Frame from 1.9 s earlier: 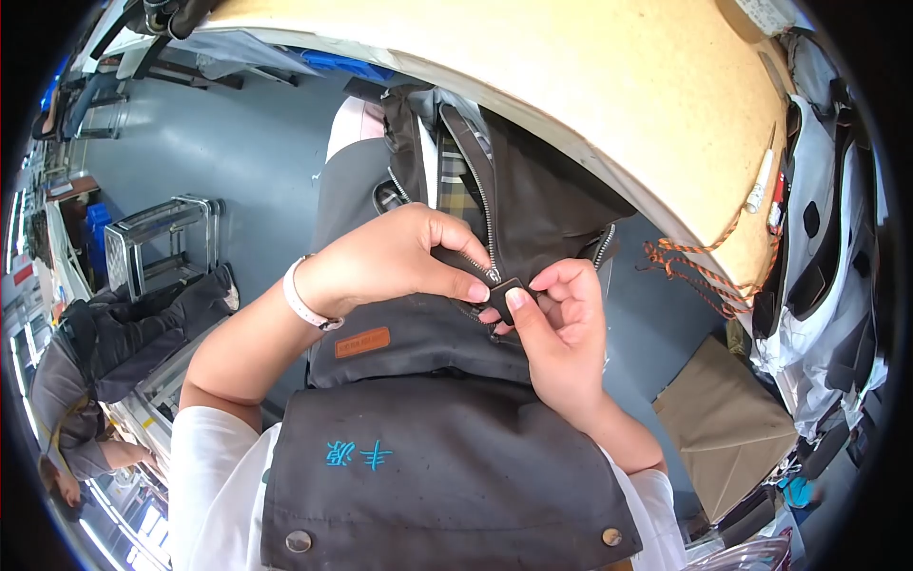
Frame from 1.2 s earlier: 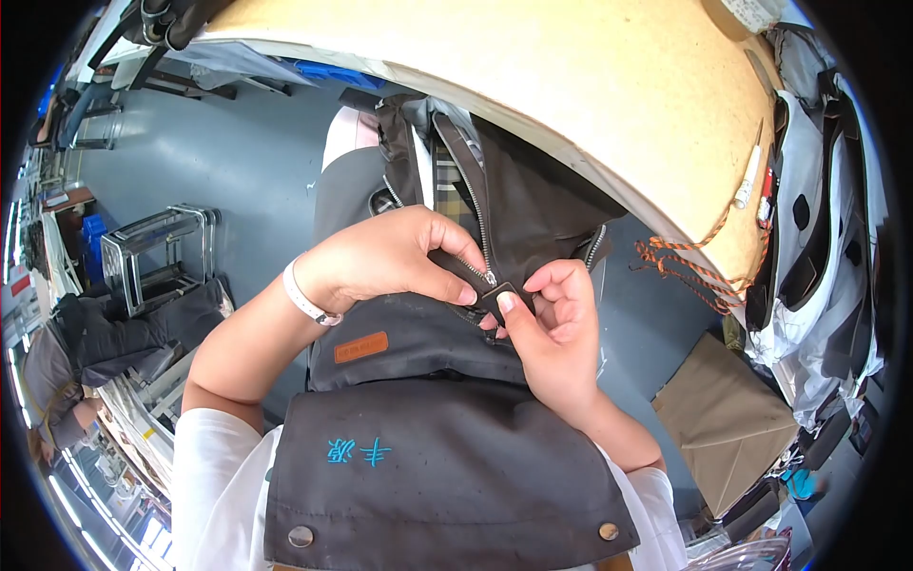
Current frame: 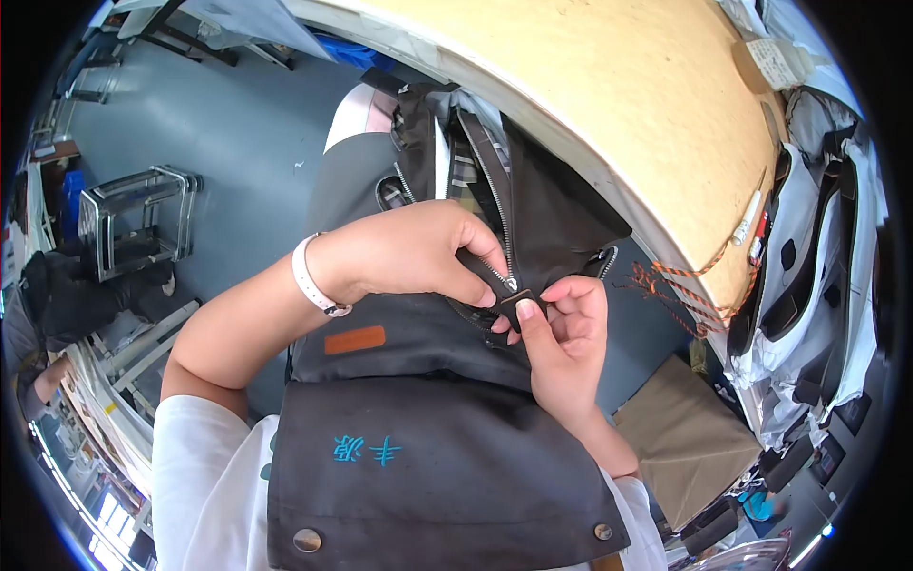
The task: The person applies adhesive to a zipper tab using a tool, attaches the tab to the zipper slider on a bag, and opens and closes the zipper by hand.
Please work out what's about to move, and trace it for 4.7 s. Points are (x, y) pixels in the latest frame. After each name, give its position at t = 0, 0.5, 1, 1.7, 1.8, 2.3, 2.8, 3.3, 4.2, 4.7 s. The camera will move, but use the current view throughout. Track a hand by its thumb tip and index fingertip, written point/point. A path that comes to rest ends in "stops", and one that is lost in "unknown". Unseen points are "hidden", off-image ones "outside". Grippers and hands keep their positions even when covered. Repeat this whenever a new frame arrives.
dark brown zippered bag with plaid lining: (506, 200) (517, 201) (519, 203) (519, 198) (518, 198) (516, 200) (521, 205) (521, 205) (479, 195) (436, 293)
left hand: (485, 305)/(494, 288) (501, 305)/(499, 288) (509, 307)/(505, 292) (505, 305)/(507, 287) (505, 303)/(509, 288) (508, 293)/(507, 279) (515, 279)/(511, 279) (519, 283)/(515, 279) (531, 312)/(502, 298) (439, 384)/(421, 373)
right hand: (523, 307)/(548, 291) (528, 301)/(553, 286) (534, 296)/(557, 285) (535, 298)/(553, 283) (535, 305)/(555, 284) (541, 331)/(561, 303) (526, 297)/(522, 295) (539, 285)/(532, 300) (518, 331)/(521, 348) (443, 491)/(446, 461)

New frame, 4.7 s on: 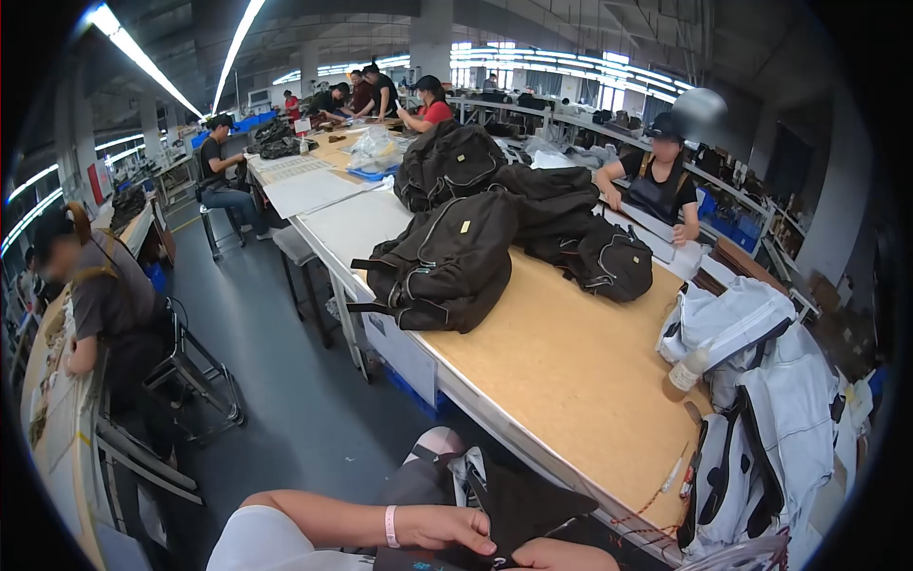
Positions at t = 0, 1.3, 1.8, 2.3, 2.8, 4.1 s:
dark brown zippered bag with plaid lining: (506, 502) (535, 396) (503, 441) (528, 519) (572, 478) (558, 441)
left hand: (495, 549)/(482, 552) (610, 277)/(609, 282) (538, 365)/(525, 373) (524, 497)/(537, 492) (544, 487)/(554, 467) (594, 482)/(594, 461)
right hand: outside (543, 501)/(531, 474) (526, 513)/(559, 503) (554, 480)/(581, 468) (586, 442)/(608, 430) (621, 420)/(622, 421)

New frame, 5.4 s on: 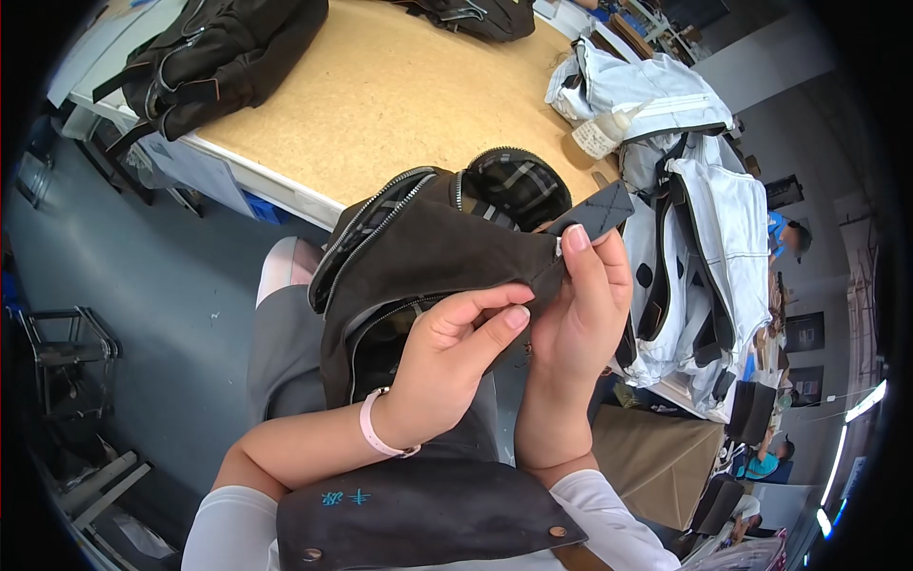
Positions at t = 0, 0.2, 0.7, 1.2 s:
dark brown zippered bag with plaid lining: (435, 264) (431, 271) (424, 280) (411, 293)
left hand: (515, 317)/(527, 290) (521, 332)/(530, 300) (507, 336)/(523, 317) (451, 362)/(475, 311)
right hand: (578, 235)/(569, 223) (583, 245)/(568, 236) (564, 280)/(549, 262) (497, 342)/(472, 320)

